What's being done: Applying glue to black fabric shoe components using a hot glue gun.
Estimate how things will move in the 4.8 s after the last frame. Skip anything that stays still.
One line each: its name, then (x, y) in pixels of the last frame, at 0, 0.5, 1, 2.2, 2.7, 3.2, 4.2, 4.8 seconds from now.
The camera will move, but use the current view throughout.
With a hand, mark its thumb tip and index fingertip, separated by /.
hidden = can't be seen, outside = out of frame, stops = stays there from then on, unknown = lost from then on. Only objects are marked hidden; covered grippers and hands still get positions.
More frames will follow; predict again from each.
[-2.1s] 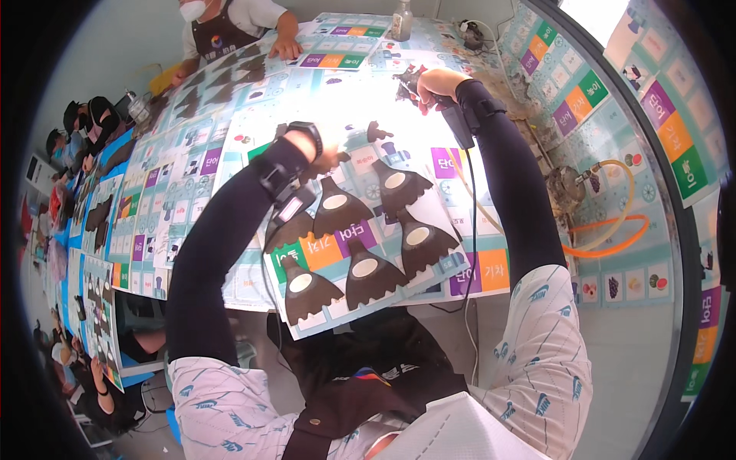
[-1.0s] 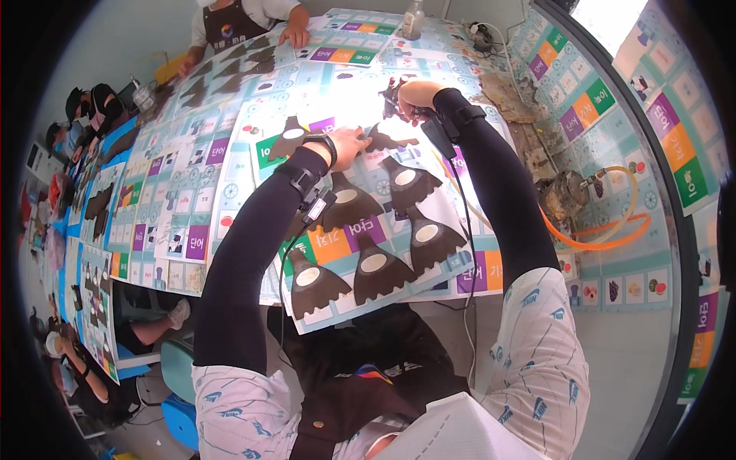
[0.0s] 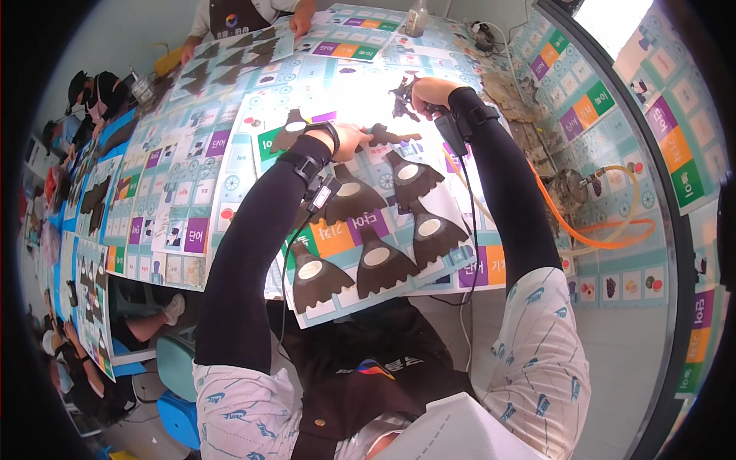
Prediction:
glue spray gun with hoses: (407, 95) (403, 99) (397, 102) (404, 95) (408, 92) (333, 100) (326, 114) (335, 108)
right hand: (422, 113)/(421, 114) (422, 113)/(424, 115) (416, 116)/(418, 116) (416, 106)/(415, 112) (419, 108)/(415, 111) (353, 118)/(350, 118) (342, 123)/(344, 123) (351, 117)/(356, 120)

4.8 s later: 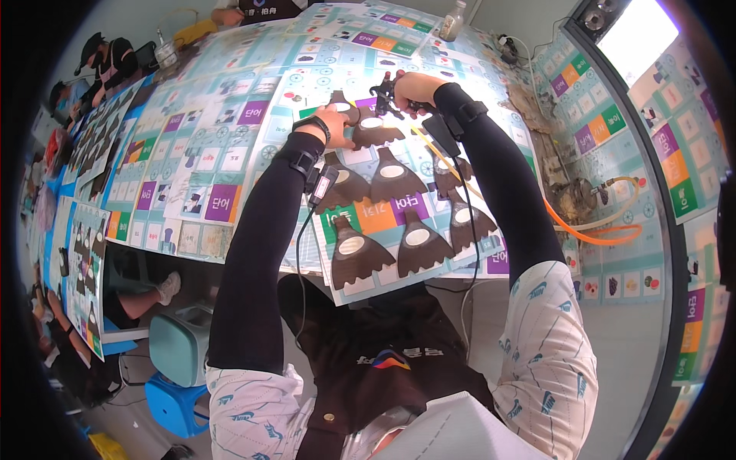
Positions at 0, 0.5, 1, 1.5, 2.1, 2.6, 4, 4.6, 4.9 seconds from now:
glue spray gun with hoses: (388, 94) (380, 98) (391, 101) (373, 95) (392, 87) (385, 77) (341, 92) (315, 102) (315, 107)
black fan-shaped fabric piece: (375, 131) (375, 133) (375, 132) (375, 132) (356, 140) stops
black fan-shaped fabric piece: (340, 109) (340, 109) (340, 109) (340, 109) (340, 109) (320, 125) (315, 140) stops
left hand: (351, 148)/(344, 123) (350, 148)/(344, 124) (349, 148)/(344, 123) (349, 148)/(344, 123) (337, 127)/(323, 111) (310, 131)/(298, 143) (300, 141)/(297, 149) (304, 146)/(300, 152) (305, 145)/(301, 151)
right hand: (402, 104)/(405, 109) (398, 110)/(400, 112) (406, 112)/(407, 113) (390, 107)/(390, 109) (408, 111)/(402, 107) (400, 95)/(394, 95) (358, 106)/(353, 109) (332, 114)/(333, 116) (336, 119)/(336, 120)

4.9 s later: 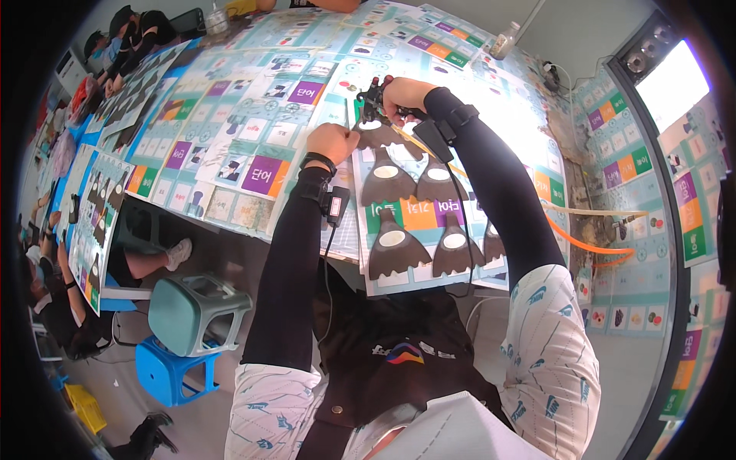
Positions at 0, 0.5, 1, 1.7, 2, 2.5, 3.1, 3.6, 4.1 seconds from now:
glue spray gun with hoses: (375, 99) (384, 96) (390, 98) (388, 103) (395, 99) (385, 95) (382, 93) (504, 99) (547, 201)
black fan-shaped fabric piece: (375, 133) (375, 132) (376, 131) (376, 131) (377, 132) (376, 132) (377, 132) (380, 124) (409, 134)
left hand: (354, 134)/(348, 139) (354, 135)/(348, 141) (354, 135)/(348, 141) (353, 134)/(347, 140) (354, 134)/(347, 141) (353, 135)/(347, 141) (353, 134)/(345, 141) (345, 122)/(339, 131) (339, 125)/(328, 117)
right hand: (394, 115)/(393, 116) (403, 115)/(406, 116) (407, 113)/(410, 115) (406, 118)/(408, 119) (410, 115)/(412, 117) (402, 111)/(404, 114) (397, 110)/(398, 113) (510, 127)/(502, 112) (549, 221)/(552, 207)

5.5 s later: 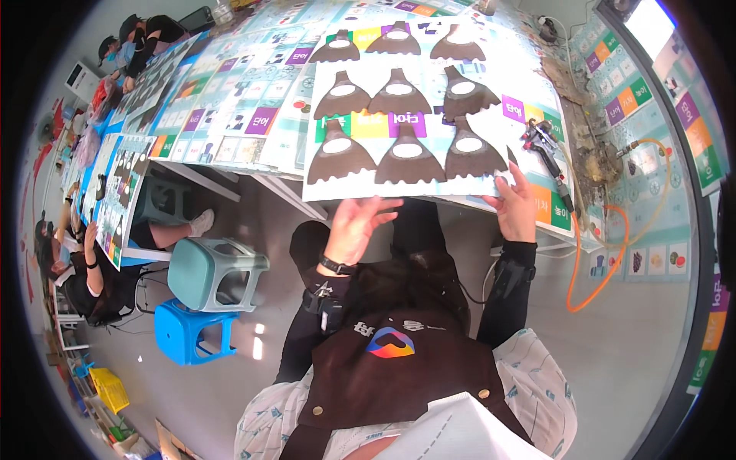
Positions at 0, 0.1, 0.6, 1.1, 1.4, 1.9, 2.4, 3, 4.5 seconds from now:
colorful poster sheet holding fabric pieces: (399, 109) (389, 105) (241, 130) (170, 165) (114, 145) (59, 144) (98, 228) (79, 263) (134, 165)
left hand: (372, 196)/(378, 188) (376, 191)/(382, 180) (244, 226)/(236, 210) (181, 254)/(174, 241) (104, 252)/(107, 210) (66, 249)/(71, 205) (159, 244)/(154, 235) (122, 260)/(116, 254) (146, 216)/(145, 203)
right hand: (498, 179)/(505, 161) (485, 177)/(492, 157) (343, 182)/(341, 159) (400, 174)/(395, 161) (424, 187)/(417, 176) (446, 193)/(441, 185) (453, 186)/(447, 178) (428, 182)/(422, 178) (440, 173)/(439, 169)

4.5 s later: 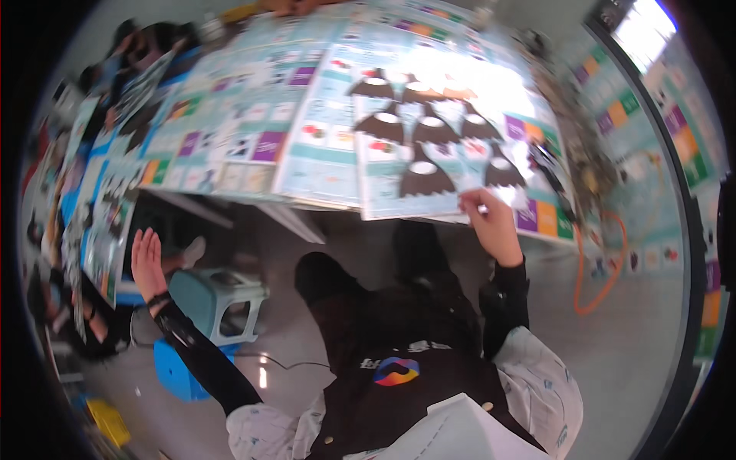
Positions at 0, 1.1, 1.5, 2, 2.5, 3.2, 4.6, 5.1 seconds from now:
glue spray gun with hoses: (545, 163) (545, 163) (545, 163) (545, 163) (559, 169) (531, 159) (537, 168) (542, 171)
black fan-shaped fabric piece: (424, 176) (439, 179) (443, 183) stops
black fan-shaped fabric piece: (503, 170) (509, 175) (507, 186) (516, 188) (516, 188) (499, 182) hidden (507, 187)
black fan-shaped fabric piece: (382, 123) (382, 123) (393, 123) (386, 152) stops
left hand: (147, 245)/(145, 231) (423, 194)/(407, 171) (385, 134)/(363, 115) (366, 159)/(349, 149) (495, 211)/(499, 196) (478, 200)/(482, 197) unknown
right hand: (472, 205)/(469, 201) (518, 189)/(526, 180) (527, 192)/(523, 188) (535, 193)/(538, 186) (558, 182)/(555, 166) (555, 184)/(542, 176) (549, 191)/(555, 198) (553, 192)/(559, 198)

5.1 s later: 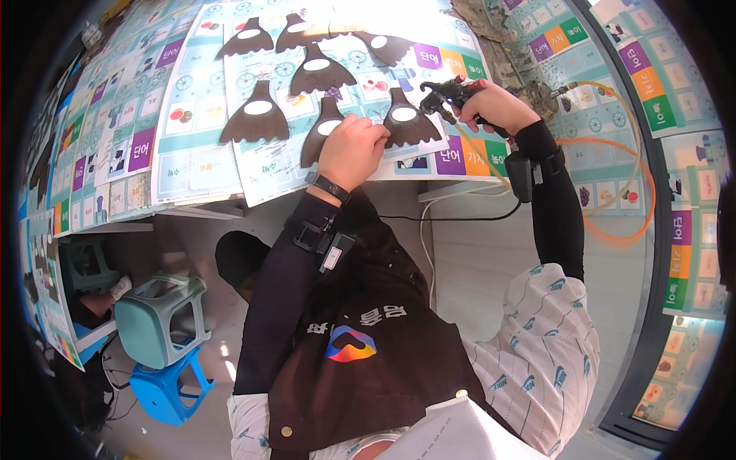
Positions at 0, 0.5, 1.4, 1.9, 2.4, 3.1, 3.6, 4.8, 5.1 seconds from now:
glue spray gun with hoses: (452, 95) (441, 98) (442, 90) (449, 93) (440, 93) (402, 85) (376, 96) stops
black fan-shaped fabric piece: (324, 135) (324, 135) (324, 135) (324, 135) (324, 135) (343, 133) stops
left hand: (382, 139)/(384, 138) (382, 139)/(384, 136) (382, 139)/(384, 136) (382, 141)/(385, 137) (364, 146)/(367, 134) (340, 164)/(336, 148) (331, 165)/(328, 153) stops
right hand: (469, 117)/(477, 124) (461, 123)/(468, 127) (458, 114)/(465, 121) (461, 115)/(467, 121) (453, 118)/(447, 120) (423, 108)/(410, 101) (400, 120)/(399, 118) (403, 117)/(400, 115) (409, 114)/(406, 114)

